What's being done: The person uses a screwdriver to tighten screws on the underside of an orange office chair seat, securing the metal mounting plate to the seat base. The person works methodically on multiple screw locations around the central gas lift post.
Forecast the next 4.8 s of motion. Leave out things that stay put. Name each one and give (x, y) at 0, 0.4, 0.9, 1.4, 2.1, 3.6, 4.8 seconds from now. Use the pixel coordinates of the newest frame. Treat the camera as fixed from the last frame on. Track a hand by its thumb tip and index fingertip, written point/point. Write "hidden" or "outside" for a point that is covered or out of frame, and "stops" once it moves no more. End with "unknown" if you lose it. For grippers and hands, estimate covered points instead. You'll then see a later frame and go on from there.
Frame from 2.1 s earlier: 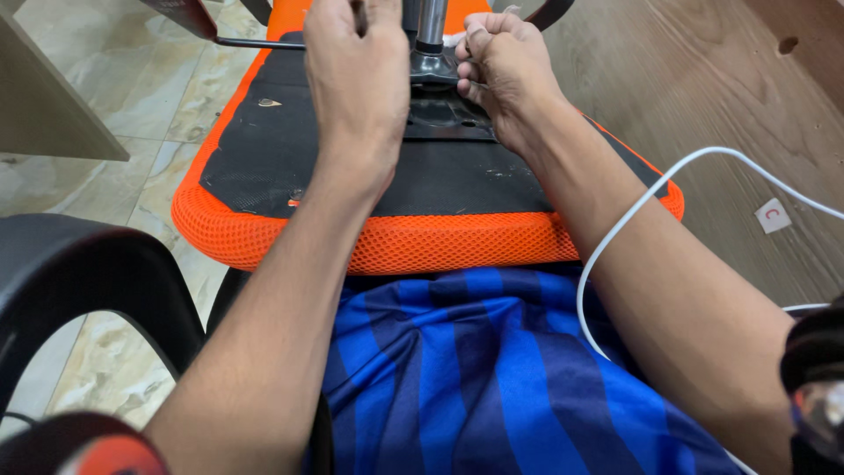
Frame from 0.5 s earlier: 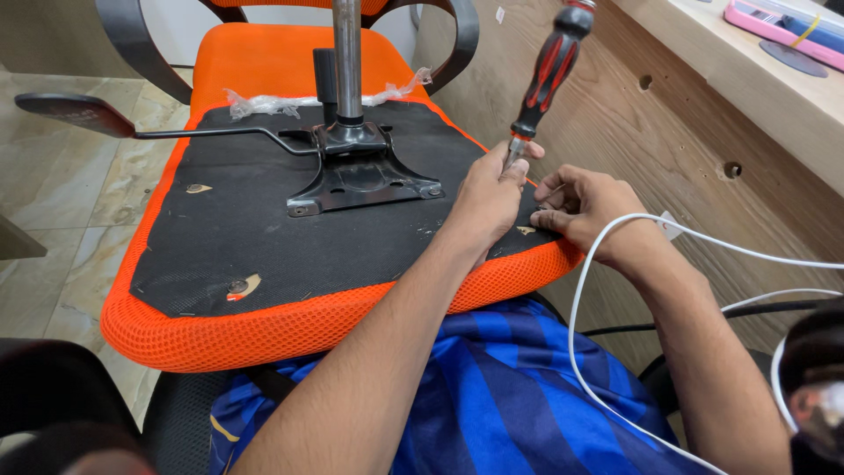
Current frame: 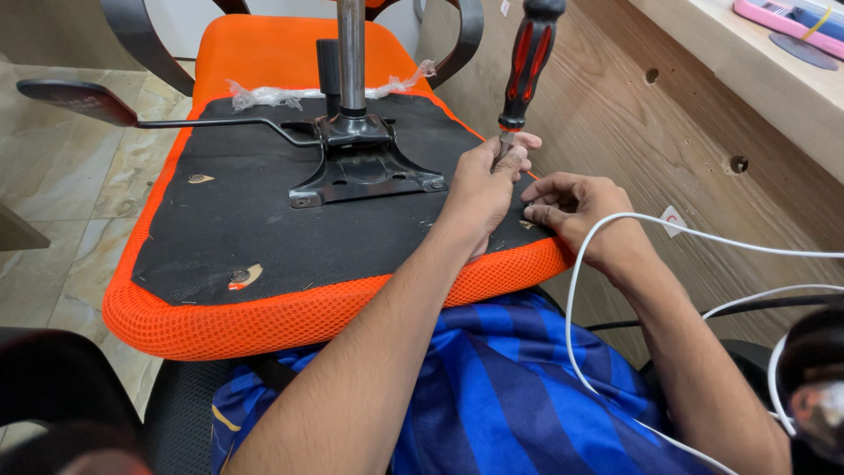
left hand: (522, 148)/(539, 147) (520, 157)/(533, 149) (510, 172)/(523, 152) (510, 171)/(523, 160) stops
right hand: (531, 210)/(527, 199) (541, 215)/(542, 197) (538, 217)/(536, 206) (526, 217)/(537, 210) (526, 221)/(532, 207) (526, 217)/(533, 208) (519, 213)/(535, 216)

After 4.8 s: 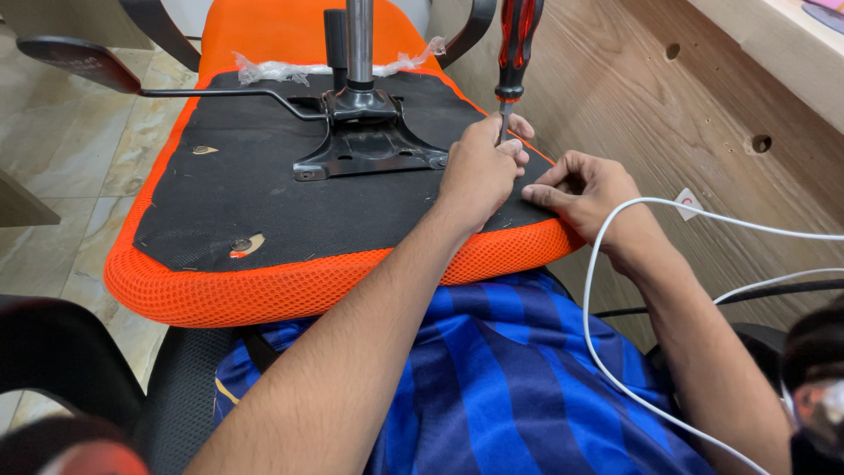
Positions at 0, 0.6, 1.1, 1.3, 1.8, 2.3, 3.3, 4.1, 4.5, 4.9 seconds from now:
red and black screwdriver: (509, 87) (513, 85) (552, 83) (578, 51) (590, 64) (587, 67) (587, 78) (592, 69) (603, 79) (600, 81)
left hand: (516, 144)/(527, 138) (515, 146)/(524, 135) (545, 143)/(544, 132) (552, 145)/(548, 119) (523, 170)/(548, 152) (562, 164)/(556, 157) (559, 167)/(559, 165) (560, 165)/(558, 163) stops
right hand: (527, 192)/(543, 195) (533, 192)/(535, 181) (536, 97)/(537, 90) (558, 59)/(555, 55) (575, 71)/(569, 67) (564, 80)/(567, 68) (558, 96)/(583, 80) (580, 86)/(581, 64) (568, 85)/(599, 68) (573, 92)/(599, 68)

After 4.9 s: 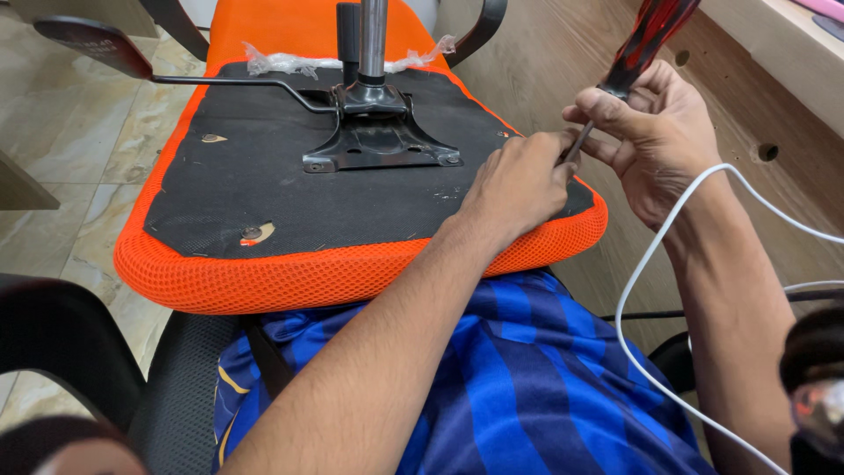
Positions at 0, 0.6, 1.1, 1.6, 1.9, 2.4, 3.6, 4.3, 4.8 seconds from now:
red and black screwdriver: (616, 83) (610, 84) (630, 93) (621, 82) (597, 81) (596, 80) (596, 87) stops
left hand: (572, 171)/(573, 159) (570, 179)/(567, 167) (573, 180)/(572, 165) (572, 171)/(572, 153) (566, 170)/(565, 163) (568, 171)/(561, 169) (567, 175)/(555, 171) (565, 178)/(554, 172) (558, 181)/(553, 170)
right hand: (589, 93)/(615, 70) (588, 97)/(609, 81) (594, 89)/(611, 89) (593, 88)/(620, 83) (608, 85)/(589, 72) (610, 88)/(584, 70) (602, 96)/(590, 74) (579, 101)/(603, 84) (579, 106)/(600, 90)

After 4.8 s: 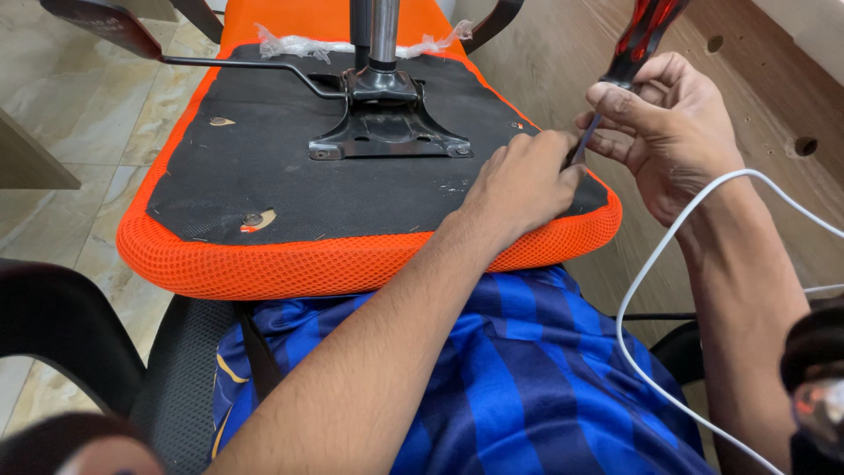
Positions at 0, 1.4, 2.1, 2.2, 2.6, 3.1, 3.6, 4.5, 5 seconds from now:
red and black screwdriver: (618, 75) (616, 78) (591, 78) (599, 79) (635, 83) (634, 78) (648, 78) (634, 75) (628, 73)
left hand: (577, 170)/(573, 159) (578, 172)/(565, 167) (570, 187)/(561, 171) (569, 182)/(562, 170) (585, 178)/(576, 162) (582, 178)/(576, 168) (583, 174)/(584, 165) (577, 175)/(584, 158) (576, 173)/(581, 159)
right hand: (604, 90)/(628, 73) (603, 104)/(593, 76) (598, 90)/(585, 75) (600, 94)/(582, 74) (600, 92)/(634, 72) (623, 90)/(620, 73) (636, 86)/(622, 77) (632, 88)/(621, 74) (622, 84)/(610, 74)

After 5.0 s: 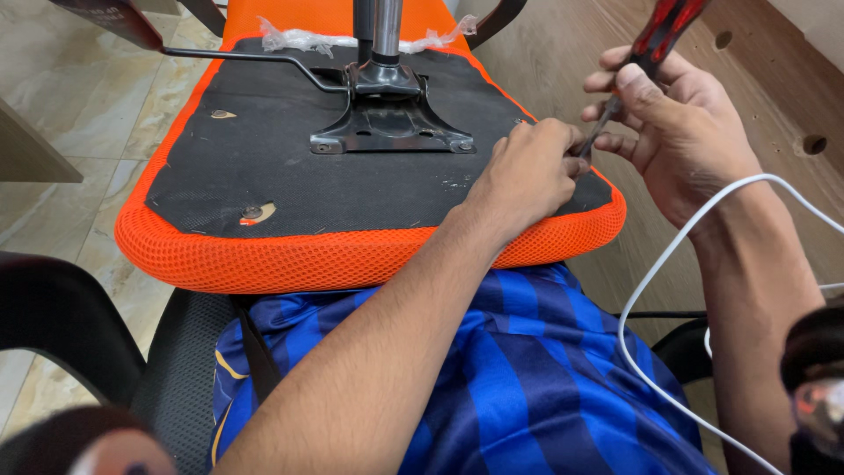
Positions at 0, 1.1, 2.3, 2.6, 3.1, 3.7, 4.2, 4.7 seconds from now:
right hand: (630, 77)/(617, 67) (637, 82)/(622, 72) (619, 83)/(620, 66) (629, 60)/(631, 57) (603, 75)/(628, 62) (607, 78)/(632, 65) (604, 78)/(642, 61) (619, 79)/(637, 61)

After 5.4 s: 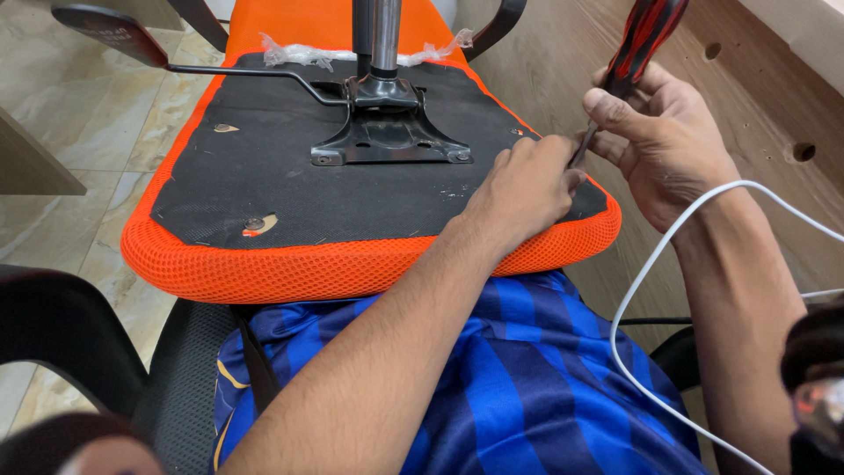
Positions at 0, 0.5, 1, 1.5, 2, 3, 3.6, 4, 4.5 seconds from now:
left hand: (580, 178)/(577, 157) (579, 174)/(587, 145) (579, 179)/(573, 167) (575, 181)/(577, 171) (572, 183)/(579, 164) (569, 175)/(573, 179) (572, 182)/(574, 180) (572, 182)/(569, 189) (574, 184)/(570, 188)
right hand: (592, 97)/(601, 77) (599, 102)/(605, 91) (609, 93)/(607, 87) (625, 90)/(611, 79) (615, 84)/(604, 82) (650, 80)/(616, 71) (610, 83)/(600, 83) (617, 82)/(608, 86) (610, 83)/(600, 87)

